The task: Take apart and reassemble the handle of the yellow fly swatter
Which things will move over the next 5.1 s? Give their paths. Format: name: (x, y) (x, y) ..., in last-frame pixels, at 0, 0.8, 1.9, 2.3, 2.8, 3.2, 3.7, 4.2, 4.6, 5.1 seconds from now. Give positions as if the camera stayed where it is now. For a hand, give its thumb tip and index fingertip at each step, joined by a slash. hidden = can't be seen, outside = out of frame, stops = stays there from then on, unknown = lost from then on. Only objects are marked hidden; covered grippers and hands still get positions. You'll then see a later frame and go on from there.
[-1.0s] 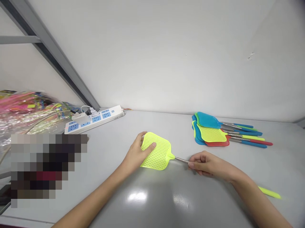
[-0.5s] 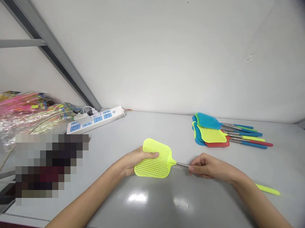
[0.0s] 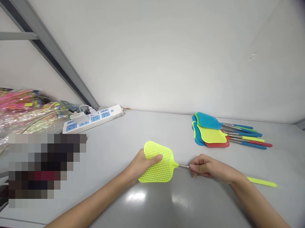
yellow telescopic fly swatter: (174, 165) (177, 167) (169, 158) (169, 157) (171, 161) (172, 162) (171, 161) (159, 150) (159, 151) (161, 158)
left hand: (164, 154)/(164, 156) (167, 157)/(165, 157) (159, 148)/(162, 146) (157, 147)/(158, 145) (160, 150)/(159, 150) (161, 151)/(159, 151) (160, 150)/(159, 149) (149, 140)/(151, 141) (147, 142)/(146, 133) (165, 164)/(165, 161)
right hand: (189, 168)/(196, 179) (188, 169)/(200, 180) (193, 168)/(202, 176) (195, 163)/(206, 172) (193, 164)/(204, 175) (192, 164)/(203, 175) (192, 163)/(200, 178) (201, 161)/(202, 169) (205, 161)/(208, 169) (200, 163)/(205, 173)

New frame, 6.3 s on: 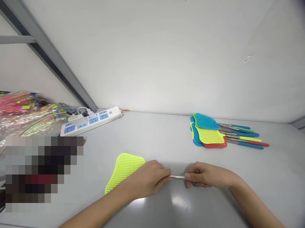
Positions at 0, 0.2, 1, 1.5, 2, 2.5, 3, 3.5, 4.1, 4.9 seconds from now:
yellow telescopic fly swatter: (172, 176) (172, 175) (163, 167) (163, 164) (163, 165) (164, 166) (163, 165) (163, 165) (165, 166) (163, 158)
left hand: (170, 180)/(164, 185) (170, 178)/(164, 184) (165, 168)/(155, 174) (164, 165)/(153, 172) (165, 166)/(154, 173) (167, 169)/(156, 175) (164, 166)/(153, 173) (165, 167)/(155, 174) (166, 167)/(156, 174) (163, 160)/(158, 166)
right hand: (185, 176)/(190, 190) (186, 178)/(190, 190) (198, 170)/(199, 175) (197, 165)/(198, 173) (197, 165)/(198, 175) (195, 165)/(200, 176) (203, 162)/(204, 169) (196, 160)/(203, 171) (195, 164)/(195, 174) (196, 156)/(196, 165)

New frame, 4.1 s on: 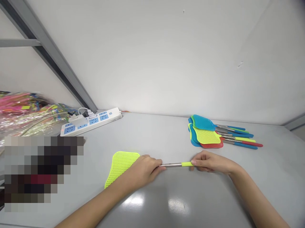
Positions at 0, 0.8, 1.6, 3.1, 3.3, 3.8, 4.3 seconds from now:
yellow telescopic fly swatter: (164, 165) (161, 158) (158, 160) (162, 165) (162, 165) (163, 168) (163, 169)
left hand: (165, 167)/(155, 173) (162, 159)/(157, 165) (160, 164)/(151, 167) (162, 168)/(153, 174) (162, 168)/(153, 174) (163, 171)/(152, 176) (164, 172)/(154, 177)
right hand: (192, 163)/(193, 173) (193, 156)/(194, 164) (203, 146)/(215, 154) (199, 150)/(206, 163) (199, 152)/(206, 165) (199, 165)/(203, 173) (194, 164)/(198, 174)

